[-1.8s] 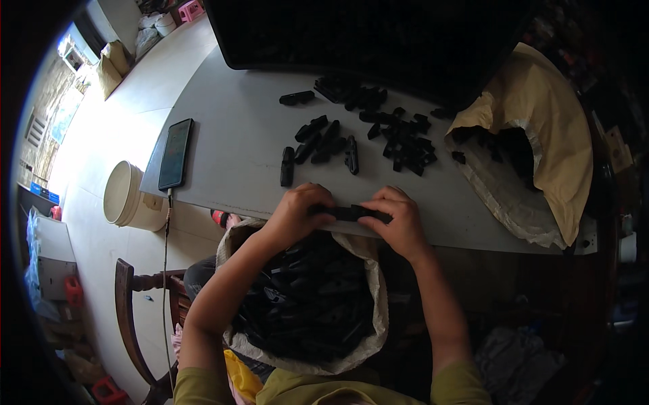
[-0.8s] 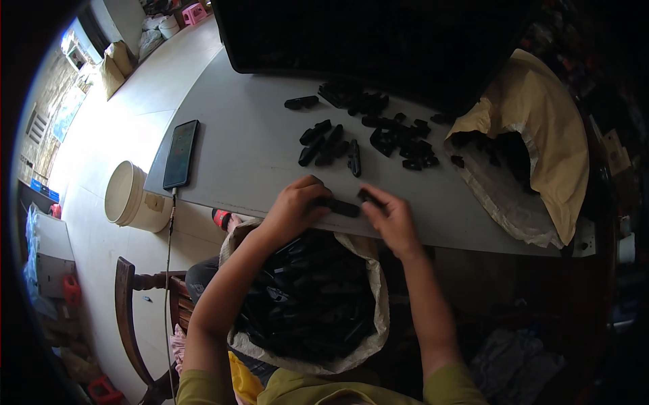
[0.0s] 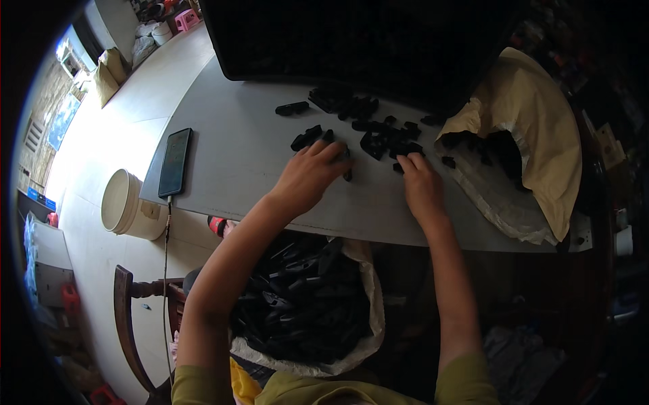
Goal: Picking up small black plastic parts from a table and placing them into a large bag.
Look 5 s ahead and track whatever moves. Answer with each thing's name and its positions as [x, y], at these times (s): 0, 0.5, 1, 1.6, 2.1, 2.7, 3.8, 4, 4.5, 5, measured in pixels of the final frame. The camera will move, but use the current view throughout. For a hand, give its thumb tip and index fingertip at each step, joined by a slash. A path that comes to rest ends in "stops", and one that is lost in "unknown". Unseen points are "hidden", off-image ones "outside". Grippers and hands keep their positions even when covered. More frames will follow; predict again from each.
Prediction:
long black plastic shell: [347, 165] [342, 192] [346, 204] [331, 242] hidden hidden hidden hidden hidden hidden
long black plastic shell: [321, 160] [321, 160] [321, 160] [321, 160] [321, 160] [341, 177] [342, 201] [339, 200] hidden hidden
small black plastic clip: [400, 166] [391, 197] [377, 203] [354, 244] hidden hidden hidden hidden hidden hidden
small black plastic clip: hidden [418, 164] [418, 164] [418, 164] [418, 164] [391, 194] [379, 212] [375, 211] hidden hidden
left hand: [334, 178]/[342, 169] [342, 194]/[342, 181] [341, 212]/[347, 196] [325, 246]/[329, 234] [318, 251]/[322, 241] [342, 184]/[342, 161] [339, 209]/[346, 194] [336, 209]/[345, 193] [315, 268]/[326, 254] [339, 147]/[335, 136]
right hand: [405, 173]/[400, 158] [389, 200]/[392, 186] [372, 204]/[376, 190] [349, 250]/[348, 233] [422, 183]/[421, 172] [391, 199]/[393, 190] [371, 215]/[370, 197] [365, 217]/[363, 199] [371, 186]/[372, 174] [375, 174]/[376, 159]

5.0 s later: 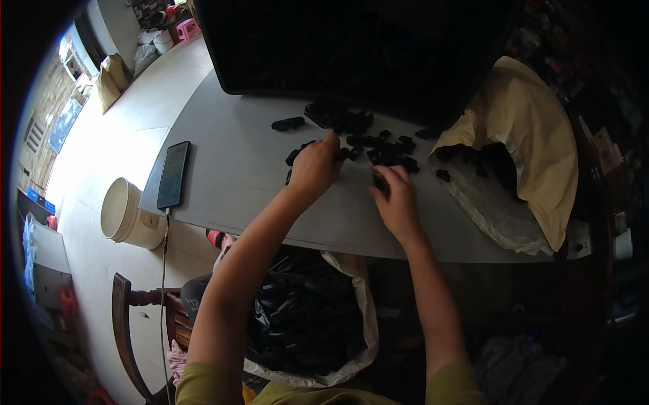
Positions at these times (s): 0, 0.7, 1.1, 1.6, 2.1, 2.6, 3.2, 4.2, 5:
long black plastic shell: [335, 155] [325, 229] [323, 245] hidden hidden hidden hidden hidden hidden
long black plastic shell: [299, 170] [299, 170] [299, 170] [299, 170] [319, 197] [325, 237] hidden hidden hidden
long black plastic shell: [297, 154] [297, 154] [297, 154] [297, 154] [297, 154] [297, 154] [297, 154] [328, 213] hidden
small black plastic clip: [380, 183] [368, 227] [355, 245] hidden hidden hidden hidden hidden hidden
small black plastic clip: hidden hidden hidden [357, 140] [351, 190] [355, 234] hidden hidden hidden
left hand: [337, 159]/[334, 149] [334, 233]/[341, 204] [333, 249]/[339, 201] [301, 209]/[302, 193] [305, 185]/[318, 185] [317, 213]/[325, 230] [315, 301]/[307, 296] [316, 196]/[327, 205] [296, 273]/[310, 269]
right hand: [373, 187]/[374, 172] [360, 237]/[369, 217] [341, 253]/[349, 230] [369, 155]/[361, 143] [352, 197]/[356, 183] [352, 247]/[351, 224] [370, 227]/[369, 213] [351, 218]/[347, 192] [374, 226]/[371, 206]

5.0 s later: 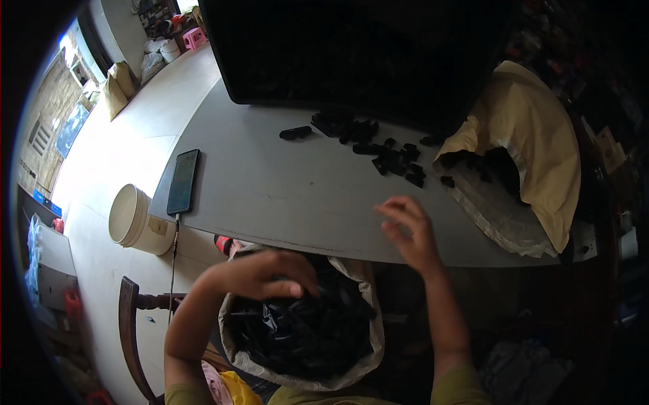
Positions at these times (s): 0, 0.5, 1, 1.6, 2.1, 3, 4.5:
long black plastic shell: [295, 133] [295, 138] [334, 225] hidden hidden hidden hidden
long black plastic shell: hidden hidden hidden hidden hidden [323, 206] [331, 269]
small black plastic clip: [415, 179] [413, 191] [356, 222] hidden hidden hidden hidden
left hand: [302, 278]/[317, 275] [290, 142]/[291, 129] [327, 206]/[337, 219] [316, 240]/[333, 242] [347, 169]/[347, 150] [323, 210]/[327, 177] [323, 253]/[332, 250]
right hand: [378, 233]/[375, 215] [409, 196]/[412, 185] [355, 232]/[357, 212] [338, 276]/[342, 256] [391, 181]/[392, 167] [390, 190]/[393, 176] [345, 283]/[344, 258]

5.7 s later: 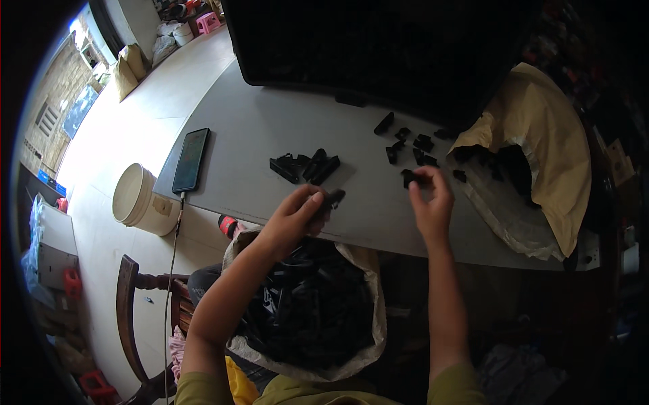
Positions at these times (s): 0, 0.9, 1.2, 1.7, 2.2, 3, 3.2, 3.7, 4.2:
long black plastic shell: [328, 202] [331, 264] hidden hidden hidden hidden hidden hidden hidden
long black plastic shell: [283, 170] [283, 170] [283, 170] [286, 205] [320, 244] hidden hidden hidden hidden
long black plastic shell: [326, 170] [326, 170] [326, 170] [326, 170] [326, 170] [326, 170] [335, 166] [319, 187] [318, 211]
small black plastic clip: hidden [405, 178] [410, 180] [390, 203] [345, 243] hidden hidden hidden hidden
small black plastic clip: hidden hidden hidden hidden hidden [389, 150] [398, 162] [387, 175] [377, 186]
left hand: [318, 193]/[326, 194] [329, 233]/[332, 261] [302, 210]/[305, 207] [283, 205]/[284, 196] [304, 224]/[312, 228] [324, 180]/[316, 171] [331, 177]/[325, 166] [315, 185]/[328, 187] [316, 202]/[335, 211]
right hand: [411, 187]/[414, 174] [350, 266]/[347, 241] [402, 180]/[410, 166] [385, 208]/[382, 188] [342, 252]/[340, 231] [393, 158]/[397, 149] [401, 168]/[402, 157] [392, 179]/[392, 166] [379, 184]/[381, 176]

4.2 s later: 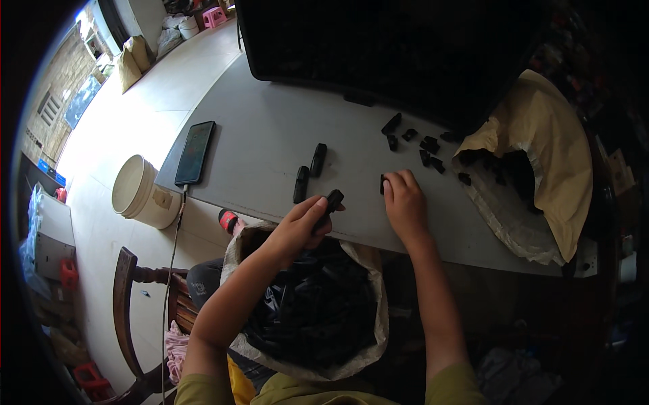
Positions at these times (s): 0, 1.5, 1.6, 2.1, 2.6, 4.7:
long black plastic shell: [329, 207] [331, 247] [330, 254] hidden hidden hidden
small black plastic clip: [384, 184] [360, 246] [358, 255] hidden hidden hidden
small black plastic clip: [437, 164] [437, 164] [437, 164] [437, 164] [441, 181] hidden
left hand: [323, 198]/[342, 208] [332, 219]/[336, 260] [335, 222]/[338, 261] [326, 319]/[323, 304] [298, 191]/[288, 182] [324, 215]/[327, 197]
right hand: [386, 183]/[389, 175] [357, 263]/[352, 236] [356, 269]/[349, 243] [414, 195]/[414, 178] [432, 186]/[436, 174] [421, 154]/[426, 143]

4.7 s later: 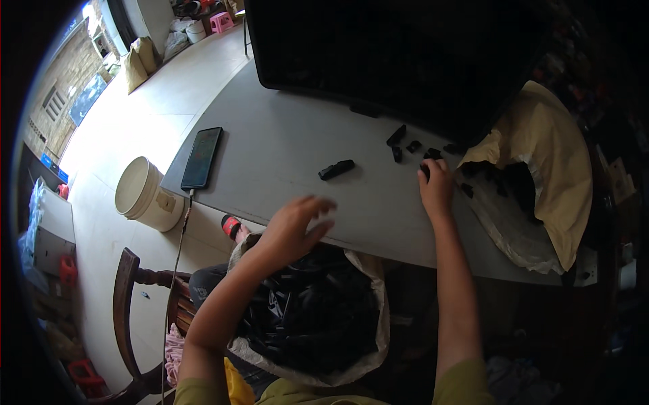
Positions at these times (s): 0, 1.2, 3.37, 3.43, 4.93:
long black plastic shell: [337, 169] [347, 213] hidden hidden hidden
long black plastic shell: [396, 135] [396, 135] hidden hidden [318, 220]
small black plastic clip: [425, 170] [345, 243] hidden hidden hidden
left hand: [329, 225]/[331, 208] [347, 189]/[342, 190] [331, 258]/[335, 245] [327, 252]/[331, 242] [308, 207]/[322, 209]
right hand: [422, 167]/[428, 157] [358, 236]/[357, 211] [385, 145]/[383, 136] [382, 150]/[377, 141] [381, 223]/[385, 206]

